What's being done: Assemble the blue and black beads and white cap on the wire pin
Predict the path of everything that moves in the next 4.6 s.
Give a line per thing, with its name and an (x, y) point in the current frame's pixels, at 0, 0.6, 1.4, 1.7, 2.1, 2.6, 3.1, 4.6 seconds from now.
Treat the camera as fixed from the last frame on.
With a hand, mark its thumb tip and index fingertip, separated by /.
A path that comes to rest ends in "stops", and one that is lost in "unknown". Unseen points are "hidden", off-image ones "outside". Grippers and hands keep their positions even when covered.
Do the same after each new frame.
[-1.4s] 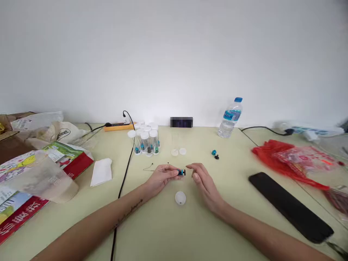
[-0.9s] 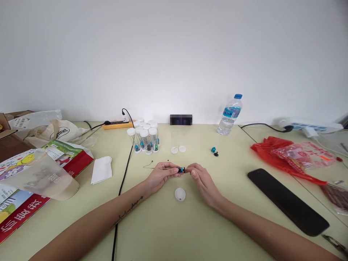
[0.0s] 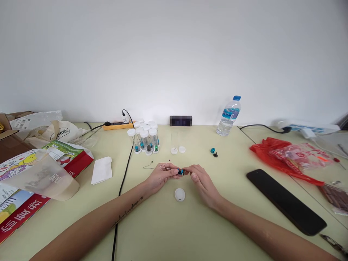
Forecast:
blue and black bead ornament on wire: (181, 172) (182, 176) (179, 175) (179, 179) (180, 175) (179, 173) (172, 179) (180, 173)
left hand: (204, 175)/(205, 174) (209, 184)/(209, 179) (205, 175)/(214, 175) (205, 174)/(216, 180) (208, 182)/(213, 179) (206, 175)/(211, 175) (209, 180)/(201, 190) (206, 177)/(209, 177)
right hand: (217, 176)/(208, 177) (211, 181)/(212, 187) (223, 172)/(217, 166) (223, 172)/(220, 169) (220, 173)/(216, 174) (221, 172)/(216, 173) (218, 182)/(210, 182) (221, 169)/(215, 166)

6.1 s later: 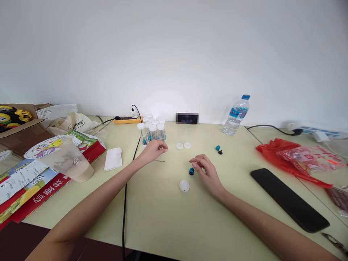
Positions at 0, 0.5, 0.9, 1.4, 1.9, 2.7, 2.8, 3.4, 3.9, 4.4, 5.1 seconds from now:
blue and black bead ornament on wire: (191, 171) (192, 173) (191, 178) (198, 160) (189, 163) (172, 165) (171, 168) (177, 165) stops
clear plastic tube: (180, 138) (178, 140) (171, 161) (172, 163) (172, 164) (176, 166) (176, 170) (178, 160) stops
left hand: (194, 153)/(194, 154) (210, 146)/(207, 141) (201, 161)/(204, 159) (205, 171)/(206, 161) (206, 173)/(207, 162) (206, 174)/(202, 159) (207, 178)/(206, 163) (204, 172)/(205, 160) (190, 155)/(192, 155) (183, 163)/(185, 167) (205, 174)/(207, 161)
right hand: (220, 167)/(216, 167) (224, 168)/(217, 169) (226, 175)/(223, 178) (241, 154)/(235, 160) (234, 161)/(227, 160) (221, 181)/(210, 173) (219, 185)/(208, 177) (231, 165)/(229, 158) (233, 168)/(232, 171) (243, 170)/(236, 173) (213, 193)/(210, 186)

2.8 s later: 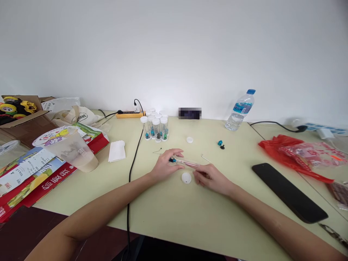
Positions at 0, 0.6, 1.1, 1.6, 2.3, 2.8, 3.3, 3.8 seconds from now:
blue and black bead ornament on wire: (174, 160) (181, 158) (180, 159) (180, 159) (181, 158) (177, 160) (175, 157) (176, 160)
clear plastic tube: (179, 162) (181, 153) (180, 153) (180, 153) (181, 152) (178, 152) (175, 152) (175, 154)
white cap with dark spot: (186, 178) (186, 178) (186, 178) (186, 178) (188, 174) (192, 164) stops
left hand: (210, 171)/(209, 156) (206, 164)/(208, 153) (193, 148)/(195, 148) (186, 156)/(188, 160) (207, 166)/(210, 154) (207, 164)/(205, 159) (208, 166)/(208, 158) (209, 165)/(207, 162)
right hand: (222, 177)/(210, 170) (234, 158)/(231, 151) (235, 162)/(234, 164) (245, 164)/(238, 167) (215, 184)/(213, 178) (219, 172)/(216, 163) (223, 170)/(217, 163) (220, 171)/(218, 162)

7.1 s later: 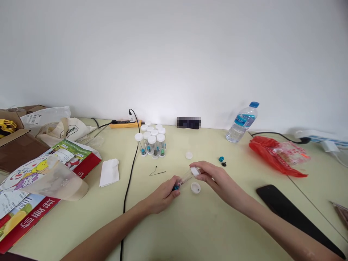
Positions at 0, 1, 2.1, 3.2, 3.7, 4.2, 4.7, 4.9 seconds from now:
blue and black bead ornament on wire: (177, 187) hidden (144, 158) (149, 159) stops
clear plastic tube: (183, 180) (173, 183) (143, 154) (147, 154) stops
clear plastic tube: (189, 147) (189, 147) (189, 147) (173, 181) (167, 177) (172, 177) stops
plain white tube lid: (195, 172) (178, 175) (141, 147) (145, 145) stops
blue bead: (221, 159) (221, 159) (221, 159) (217, 158) (189, 193) (189, 204) stops
bent wire stem with green tip: (154, 171) (154, 171) (154, 171) (154, 171) hidden hidden hidden (151, 179)
left hand: (207, 193)/(207, 192) (204, 188)/(204, 181) (176, 166)/(175, 160) (203, 199)/(203, 184) (197, 194)/(198, 179) unknown
right hand: (225, 176)/(217, 172) (210, 185)/(200, 171) (215, 151)/(221, 135) (243, 164)/(245, 165) (222, 199)/(216, 198) (217, 214)/(209, 212) (217, 212)/(213, 197) (226, 203)/(220, 196)

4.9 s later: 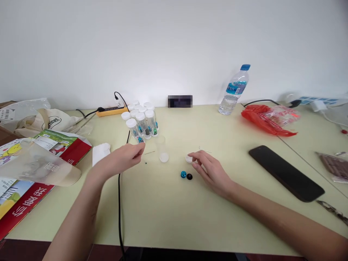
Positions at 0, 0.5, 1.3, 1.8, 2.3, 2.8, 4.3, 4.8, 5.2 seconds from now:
blue bead: (183, 175) (184, 174) (185, 175) (186, 176) (184, 176) (184, 175) (181, 172) (181, 170) (178, 169)
bent wire stem with green tip: (144, 159) (158, 162) (184, 167) (184, 167) (183, 168) (182, 170) (180, 164) stops
left hand: (165, 160)/(166, 164) (206, 174)/(209, 176) (214, 182)/(213, 181) (215, 183)/(214, 182) (214, 183)/(212, 184) (213, 182)/(212, 181) (211, 180)/(203, 173) (211, 182)/(208, 179) (208, 178)/(206, 176)
right hand: (220, 167)/(214, 163) (215, 182)/(211, 186) (215, 172)/(214, 177) (215, 172)/(214, 178) (217, 178)/(214, 183) (220, 168)/(213, 167) (230, 152)/(231, 153) (236, 159)/(234, 164) (240, 153)/(233, 153)

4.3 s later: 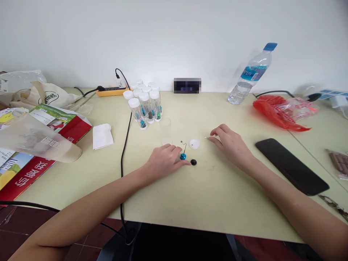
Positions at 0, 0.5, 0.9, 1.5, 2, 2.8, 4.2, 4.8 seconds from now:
blue bead: (183, 157) (183, 155) (181, 153) stops
thin metal pin: (207, 138) (209, 139) (211, 140) (213, 141) (199, 146) stops
left hand: (214, 166)/(206, 159) (214, 168)/(211, 165) (211, 164)/(209, 162) (215, 166)/(218, 161) (210, 162)/(219, 153) stops
right hand: (236, 141)/(236, 142) (242, 148)/(239, 152) (247, 142)/(238, 142) (246, 148)/(246, 152) (230, 150)/(229, 153) (243, 150)/(235, 152) (240, 151)/(232, 155) (241, 152)/(231, 154)

